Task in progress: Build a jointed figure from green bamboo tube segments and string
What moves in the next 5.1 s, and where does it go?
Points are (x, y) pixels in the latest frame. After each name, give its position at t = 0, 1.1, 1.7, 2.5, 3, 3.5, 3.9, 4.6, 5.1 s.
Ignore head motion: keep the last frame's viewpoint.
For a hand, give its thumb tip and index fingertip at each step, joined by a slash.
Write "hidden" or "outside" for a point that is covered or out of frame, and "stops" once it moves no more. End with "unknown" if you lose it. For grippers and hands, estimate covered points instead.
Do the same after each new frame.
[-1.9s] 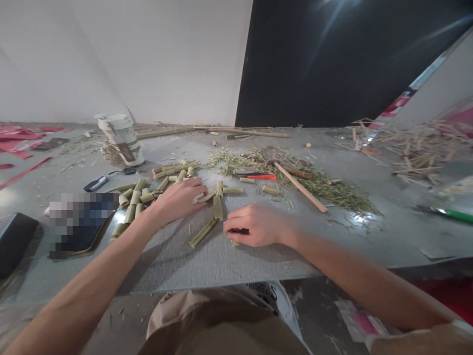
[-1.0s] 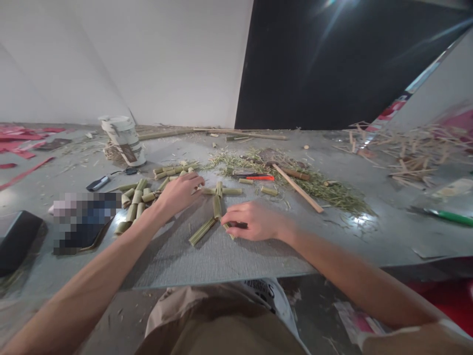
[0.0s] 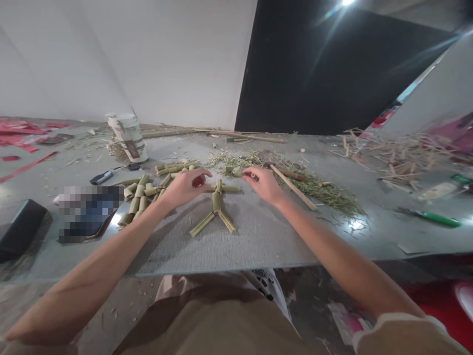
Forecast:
strung bamboo figure: (167, 181) (167, 181) (167, 181) (167, 181) (167, 181) (173, 182) (171, 185) (164, 162) (169, 140)
left hand: (209, 184)/(211, 178) (214, 187)/(211, 194) (215, 186)/(209, 193) (224, 201)/(220, 203) (220, 171)/(216, 171) (187, 173)/(186, 169) (187, 171)/(185, 167) (178, 138)/(157, 134) (170, 108)/(159, 120)
right hand: (242, 177)/(241, 179) (231, 194)/(226, 195) (227, 198)/(227, 197) (227, 203)/(229, 200) (233, 196)/(230, 188) (232, 195)/(230, 192) (233, 195)/(231, 195) (233, 195)/(233, 198) (232, 195)/(233, 200)

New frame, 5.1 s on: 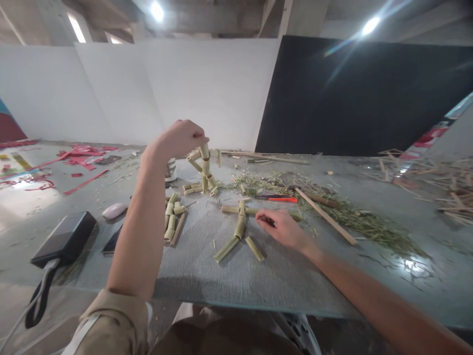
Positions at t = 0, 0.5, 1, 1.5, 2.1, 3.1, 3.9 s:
strung bamboo figure: (205, 169) (205, 185) (217, 181) (223, 180) (236, 187) (242, 186) (226, 187)
left hand: (205, 140)/(195, 150) (215, 155)/(194, 156) (218, 148)/(202, 158) (222, 151)/(206, 160) (242, 158)/(232, 154) (230, 170)/(227, 174) (218, 168)/(210, 173)
right hand: (258, 220)/(258, 225) (258, 218)/(258, 221) (224, 167)/(224, 159) (228, 174)/(230, 164) (226, 171)/(231, 170) (232, 170)/(238, 169) (234, 180)/(233, 171)

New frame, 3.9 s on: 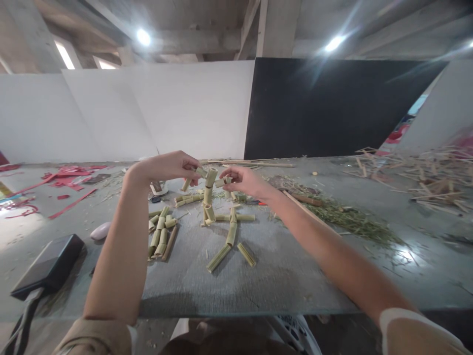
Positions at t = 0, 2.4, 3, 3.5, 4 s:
strung bamboo figure: (208, 196) (199, 202) stops
left hand: (204, 178)/(197, 184) (192, 181)/(189, 185) stops

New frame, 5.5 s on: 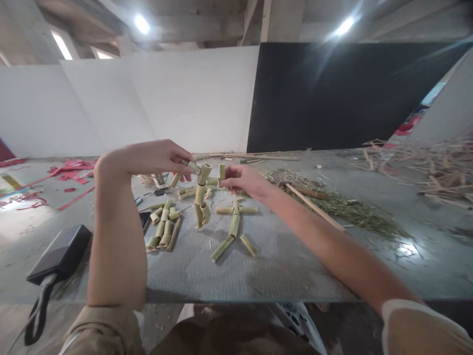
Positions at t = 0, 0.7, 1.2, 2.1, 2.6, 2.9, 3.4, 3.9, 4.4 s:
strung bamboo figure: (200, 194) (205, 192) (213, 200) (206, 208) (207, 208) (208, 209) (193, 205) (196, 215) (196, 216)
left hand: (193, 175)/(189, 178) (198, 179)/(195, 178) (219, 192)/(217, 188) (218, 192)/(212, 195) (218, 194)/(211, 195) (218, 193)/(210, 193) (202, 182)/(197, 182) (209, 203)/(204, 205) (192, 205)/(196, 203)
right hand: (218, 185)/(223, 182) (219, 179)/(222, 175) (219, 184)/(224, 182) (217, 188)/(219, 187) (215, 193)/(217, 192) (216, 182)/(217, 186) (200, 219)/(198, 205) (218, 227)/(233, 227) (210, 226)/(211, 225)

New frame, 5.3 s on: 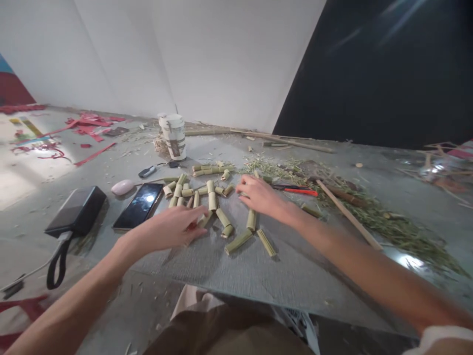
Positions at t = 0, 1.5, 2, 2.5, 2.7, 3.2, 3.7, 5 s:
left hand: (204, 228)/(205, 221) (203, 204)/(208, 209) (196, 204)/(203, 198) (198, 203)/(205, 198) (202, 203)/(207, 198) (205, 195)/(209, 189) (219, 187)/(223, 184) (213, 190)/(220, 180)
right hand: (241, 195)/(238, 197) (229, 203)/(221, 203) (230, 202)/(222, 201) (240, 190)/(233, 192) (241, 193)/(238, 189) (233, 193)/(231, 189) (237, 193)/(232, 190) (236, 193)/(233, 185)

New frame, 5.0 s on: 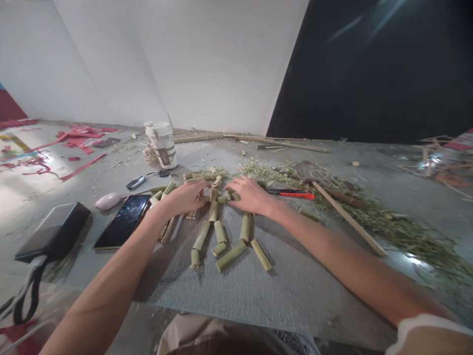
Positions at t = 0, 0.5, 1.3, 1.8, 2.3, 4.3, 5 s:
left hand: (204, 199)/(211, 188) (205, 198)/(210, 189) (208, 197)/(211, 189) (221, 224)/(228, 201) (221, 224)/(227, 203) (200, 190)/(202, 192) (204, 198)/(203, 198)
right hand: (229, 201)/(225, 192) (228, 201)/(226, 190) (223, 210)/(220, 214) (225, 244)/(227, 250) (224, 244)/(223, 257) (250, 188)/(237, 193) (251, 204)/(241, 210)

